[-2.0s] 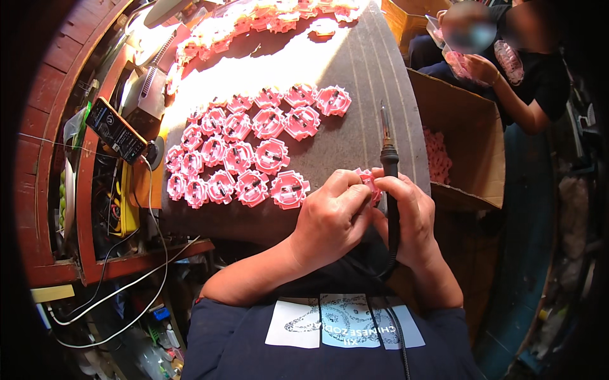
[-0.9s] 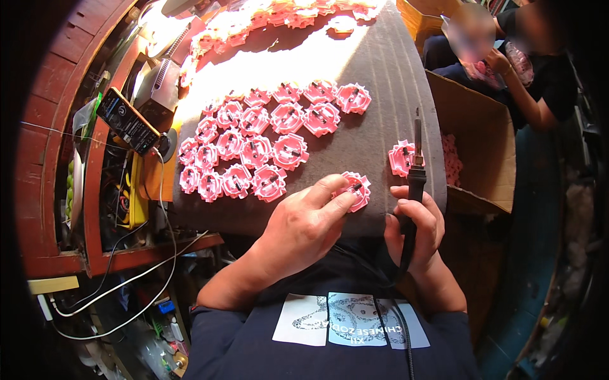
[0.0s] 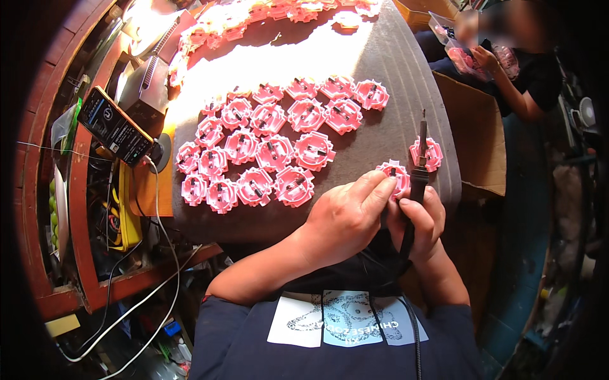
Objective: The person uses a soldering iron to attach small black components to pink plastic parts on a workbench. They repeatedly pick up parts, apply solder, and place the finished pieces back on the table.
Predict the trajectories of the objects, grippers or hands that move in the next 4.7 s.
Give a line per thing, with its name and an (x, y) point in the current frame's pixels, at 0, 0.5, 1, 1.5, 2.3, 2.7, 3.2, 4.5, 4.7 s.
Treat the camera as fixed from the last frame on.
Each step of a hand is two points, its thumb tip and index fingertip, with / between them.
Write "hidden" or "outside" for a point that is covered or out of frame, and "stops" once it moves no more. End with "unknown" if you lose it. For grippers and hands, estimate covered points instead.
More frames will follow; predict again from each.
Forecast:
black soldering iron: (420, 179) (426, 171) (435, 170) (414, 183) (421, 237) (418, 239) (439, 225) (423, 161) (415, 156)
left hand: (373, 207)/(392, 179) (386, 203)/(400, 187) (386, 198)/(394, 189) (379, 200)/(388, 190) stops
right hand: (392, 201)/(403, 198) (400, 197)/(414, 192) (402, 201)/(420, 192) (389, 209)/(400, 205) (422, 270)/(423, 246) (419, 269)/(419, 248) (426, 259)/(438, 238) (390, 202)/(402, 180) (387, 199)/(398, 173)

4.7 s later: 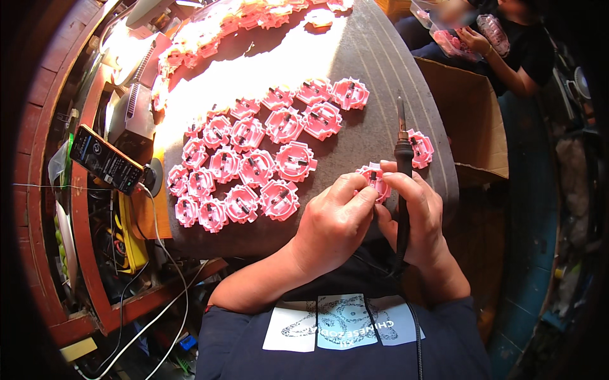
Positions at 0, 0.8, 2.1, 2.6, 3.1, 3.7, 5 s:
black soldering iron: (403, 154) (429, 135) (416, 190) (406, 184) (410, 175) (407, 195) (413, 250)
pink plastic part: (374, 182) (393, 159) stops
pink plastic part: (295, 161) (299, 158) (370, 197) stops
left hand: (368, 202)/(380, 187) (312, 186)/(307, 161) (351, 229)/(375, 197) (365, 225)/(381, 206) (365, 216)/(379, 204) (365, 216)/(373, 204) (366, 216)/(373, 206)
right hand: (379, 202)/(386, 174) (404, 177)/(409, 148) (367, 230)/(390, 216) (377, 217)/(387, 209) (381, 213)/(393, 203) (375, 229)/(387, 222) (416, 280)/(415, 262)

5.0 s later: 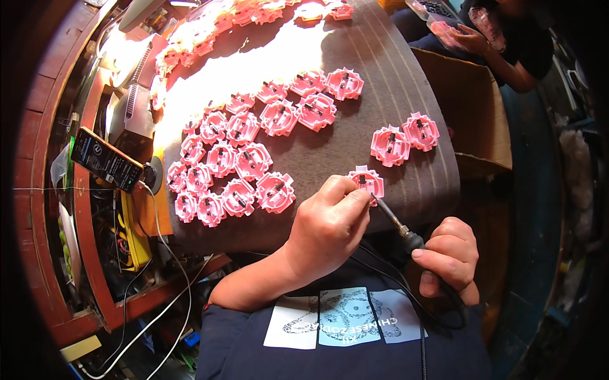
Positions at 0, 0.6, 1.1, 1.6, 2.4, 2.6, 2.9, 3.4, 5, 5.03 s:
black soldering iron: (412, 241) (421, 236) (415, 187) (394, 167) (391, 156) (396, 143) (426, 137) (371, 183) (379, 190) (383, 192)
pink plastic part: (365, 184) (366, 185) (366, 185) (366, 185) (362, 187) (368, 172) (376, 153) stops
pink plastic part: (275, 192) (275, 192) (275, 192) (275, 192) (275, 192) (277, 190) (323, 188) (342, 191) stops
left hand: (363, 207)/(370, 196) (364, 206)/(368, 197) (361, 206)/(368, 198) (361, 206)/(369, 195) (321, 220)/(322, 202) (295, 221)/(295, 197) (338, 222)/(347, 191) (327, 221)/(348, 186) (341, 210)/(344, 198) (341, 210)/(344, 198)
right hand: (415, 272)/(414, 254) (416, 269)/(421, 250) (393, 228)/(404, 208) (375, 208)/(379, 189) (373, 202)/(375, 180) (382, 187)/(382, 164) (397, 179)/(405, 153) (347, 223)/(350, 210) (363, 247)/(371, 210) (369, 256)/(380, 208)

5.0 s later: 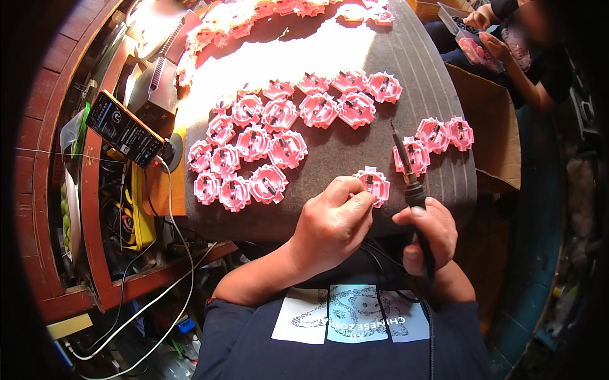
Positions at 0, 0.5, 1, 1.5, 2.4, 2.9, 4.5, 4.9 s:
black soldering iron: (415, 195) (415, 240) (414, 244) (415, 245) (402, 161) (397, 154) (418, 153) (417, 150)
pink plastic part: (371, 187) (372, 186) (371, 186) (370, 186) (372, 186) (371, 186) (412, 153) (412, 153)
pink plastic part: (287, 149) (287, 149) (287, 149) (287, 149) (287, 149) (287, 149) (370, 168) (371, 168)
right hand: (395, 254)/(411, 209) (420, 267)/(421, 249) (419, 268)/(418, 254) (418, 271)/(419, 254) (374, 212)/(381, 182) (374, 209)/(377, 177) (387, 202)/(397, 179) (390, 198)/(396, 175)

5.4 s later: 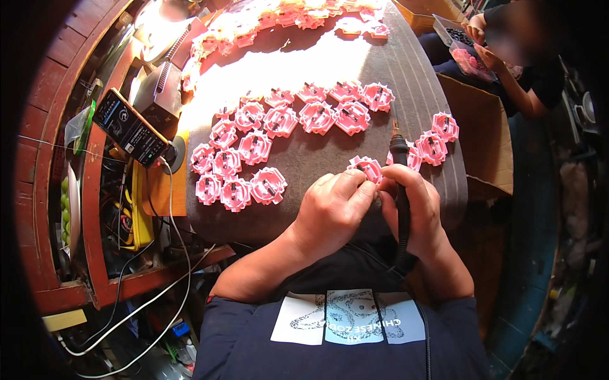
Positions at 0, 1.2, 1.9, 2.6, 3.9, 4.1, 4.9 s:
black soldering iron: (399, 148) (402, 150) (398, 172) (410, 229) (415, 179) (403, 160) (387, 149)
right hand: (384, 194)/(383, 170) (376, 195)/(384, 168) (372, 210)/(379, 193) (409, 254)/(413, 239) (397, 212)/(401, 193) (381, 202)/(387, 178) (369, 199)/(374, 163)

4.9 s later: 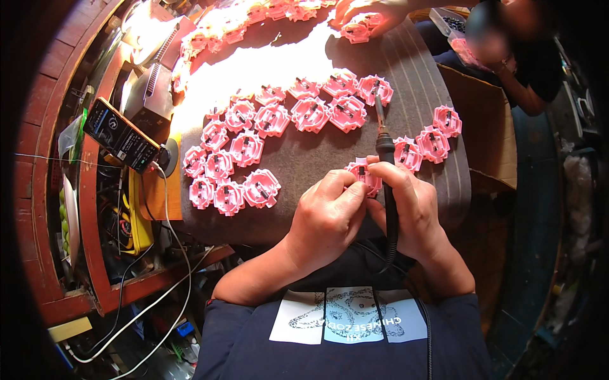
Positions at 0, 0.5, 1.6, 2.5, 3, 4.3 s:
black soldering iron: (385, 146) (389, 143) (391, 149) (390, 175) (410, 179) (410, 228)
pink plastic part: (364, 177) (369, 174) (415, 140) stops
pink plastic part: (347, 113) (347, 113) (364, 172) (361, 175) stops
left hand: (360, 196)/(366, 185) (357, 183)/(361, 169) (357, 196)/(367, 182) (360, 194)/(364, 185) stops
right hand: (367, 199)/(371, 163) (372, 196)/(376, 162) (377, 189)/(376, 170) (366, 214)/(370, 201) (391, 240)/(401, 191) (408, 250)/(414, 232)

